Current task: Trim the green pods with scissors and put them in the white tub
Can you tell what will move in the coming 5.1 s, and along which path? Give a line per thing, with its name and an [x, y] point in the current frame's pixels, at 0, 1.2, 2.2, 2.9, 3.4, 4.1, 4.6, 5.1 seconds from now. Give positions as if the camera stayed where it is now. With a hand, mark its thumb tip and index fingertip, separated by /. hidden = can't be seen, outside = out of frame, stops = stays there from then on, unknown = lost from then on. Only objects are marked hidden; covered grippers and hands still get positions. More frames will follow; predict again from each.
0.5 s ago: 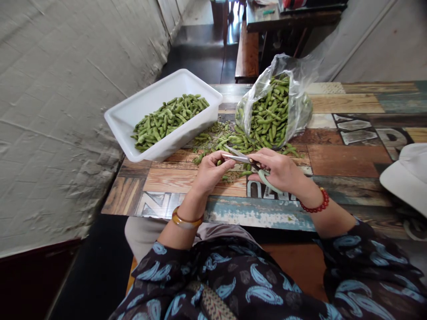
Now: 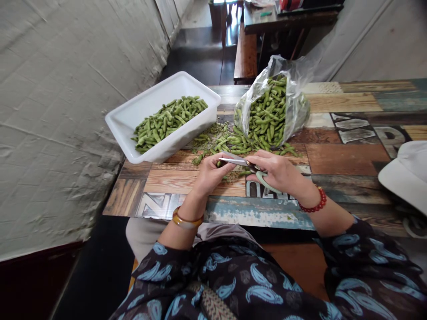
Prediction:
scissors with pale green handles: [252, 167] [253, 163] [253, 162] [254, 166] [262, 157] [263, 154] [263, 156] [259, 159]
green bean pod: [221, 164] [221, 163] [229, 184] [229, 184] [229, 184] [228, 182] hidden hidden
handful of green pods: hidden hidden [220, 170] [226, 170] [207, 178] [202, 178] [198, 179] hidden
left hand: [238, 164]/[237, 164] [237, 163]/[235, 163] [230, 155]/[224, 155] [236, 156]/[234, 158] [217, 164]/[215, 173] [229, 186]/[227, 186] [202, 161]/[203, 168] [221, 167]/[223, 166]
right hand: [248, 178]/[243, 163] [249, 174]/[245, 161] [247, 175]/[244, 158] [248, 176]/[245, 163] [253, 169]/[253, 156] [255, 165]/[255, 151] [253, 166]/[252, 152] [251, 171]/[250, 156]

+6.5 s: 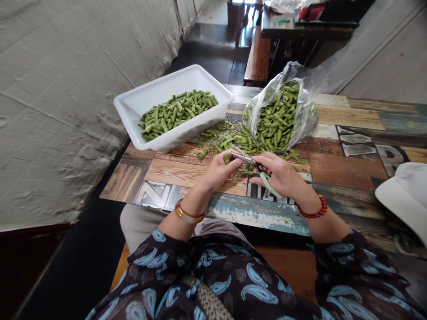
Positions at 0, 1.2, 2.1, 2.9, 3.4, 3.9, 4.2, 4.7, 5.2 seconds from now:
scissors with pale green handles: [257, 166] [256, 165] [259, 166] [265, 158] [257, 166] [258, 166] [259, 162] [258, 162] [256, 164]
left hand: [246, 160]/[243, 161] [241, 157]/[240, 156] [243, 158]/[241, 160] [247, 160]/[239, 161] [249, 162]/[243, 161] [251, 163]/[245, 163] [249, 161]/[242, 160] [233, 149]/[225, 151] [240, 151]/[232, 155]
right hand: [249, 181]/[247, 163] [250, 178]/[249, 161] [253, 174]/[251, 161] [257, 168]/[258, 154] [251, 178]/[247, 159] [252, 176]/[250, 162] [254, 172]/[254, 159] [252, 175]/[251, 160] [248, 177]/[248, 160]

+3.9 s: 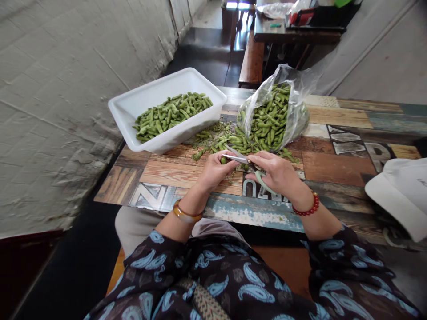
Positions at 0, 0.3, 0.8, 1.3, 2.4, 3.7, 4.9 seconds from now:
scissors with pale green handles: [252, 165] [253, 162] [252, 161] [250, 163] [264, 152] [256, 161] [259, 157]
handful of green pods: [223, 160] [222, 160] [216, 165] [221, 167] hidden [227, 155] [219, 162]
green bean pod: hidden hidden hidden hidden [247, 165] [233, 154] [228, 144]
left hand: [245, 162]/[239, 162] [243, 161]/[237, 160] [227, 149]/[220, 151] [234, 151]/[227, 155] [246, 162]/[242, 163] [244, 158]/[244, 159] [235, 146]/[229, 145]
right hand: [247, 176]/[245, 162] [248, 171]/[248, 159] [246, 174]/[245, 159] [243, 176]/[242, 160] [254, 162]/[256, 149] [254, 171]/[249, 157] [250, 171]/[252, 152]

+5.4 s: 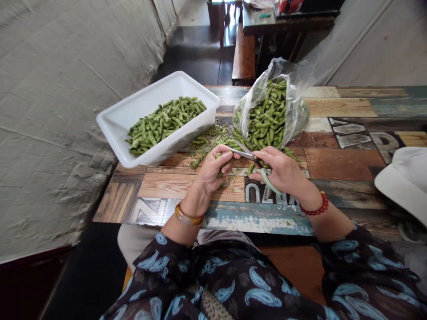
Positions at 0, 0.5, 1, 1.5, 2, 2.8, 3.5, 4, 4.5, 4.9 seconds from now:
scissors with pale green handles: [258, 161] [256, 163] [256, 163] [258, 165] [263, 159] [267, 154] [265, 154] [263, 156] [263, 158] [261, 160]
handful of green pods: [220, 172] [225, 160] [225, 161] [227, 160] [211, 166] hidden hidden hidden hidden hidden
green bean pod: [225, 154] [231, 157] [231, 158] [234, 158] hidden hidden hidden hidden hidden hidden
green bean pod: hidden hidden hidden hidden hidden hidden hidden [231, 152] [225, 152] [221, 155]
left hand: [236, 154]/[229, 154] [243, 157]/[235, 158] [244, 159]/[236, 160] [245, 160]/[235, 160] [220, 149]/[217, 153] [229, 143]/[232, 143] [231, 159]/[234, 159] [239, 158]/[232, 155] [235, 159]/[231, 153] [234, 159]/[230, 151]
right hand: [250, 176]/[250, 156] [247, 179]/[247, 159] [247, 179]/[247, 159] [251, 175]/[249, 162] [254, 170]/[255, 154] [257, 164]/[259, 149] [256, 165]/[258, 150] [255, 168]/[257, 152] [255, 169]/[255, 153] [252, 171]/[253, 155]

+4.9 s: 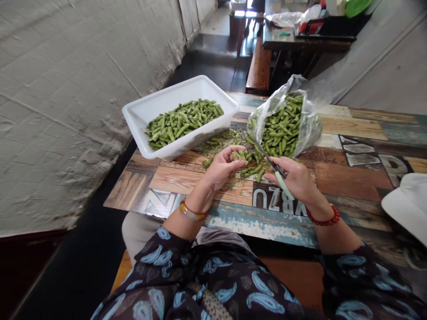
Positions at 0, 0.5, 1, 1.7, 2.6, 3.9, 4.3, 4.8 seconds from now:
scissors with pale green handles: [273, 166] [272, 167] [267, 169] [267, 171] [265, 172] [264, 169] [266, 170] [271, 170]
green bean pod: [236, 156] [240, 152] [242, 158] [243, 160] [242, 161] [245, 162] [245, 161] hidden
left hand: [249, 162]/[244, 154] [249, 158]/[244, 159] [250, 161]/[249, 164] [253, 163]/[254, 165] [252, 164]/[252, 165] [252, 161]/[248, 162] [248, 157]/[242, 158] [239, 180]/[232, 180]
right hand: [264, 176]/[265, 161] [262, 178]/[263, 162] [260, 183]/[259, 166] [260, 183]/[258, 164] [260, 181]/[260, 167] [257, 183]/[255, 164] [258, 181]/[258, 166] [262, 180]/[262, 164]

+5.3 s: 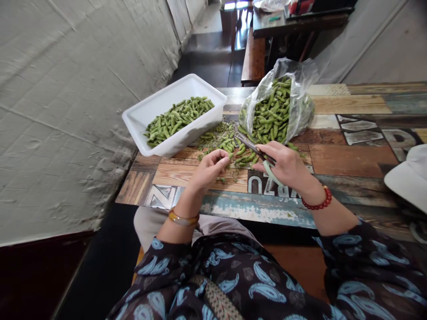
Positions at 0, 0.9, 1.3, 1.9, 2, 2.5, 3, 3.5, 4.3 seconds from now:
green bean pod: [229, 156] [231, 148] [233, 149] [235, 150] [234, 151] [234, 148] [228, 140] [229, 145] [227, 142]
left hand: [233, 159]/[229, 163] [242, 148]/[244, 148] [243, 148]/[246, 151] [243, 151]/[247, 154] [243, 151]/[247, 156] [241, 148]/[242, 152] [231, 141]/[228, 141] [236, 145]/[233, 146] [228, 139]/[227, 143]

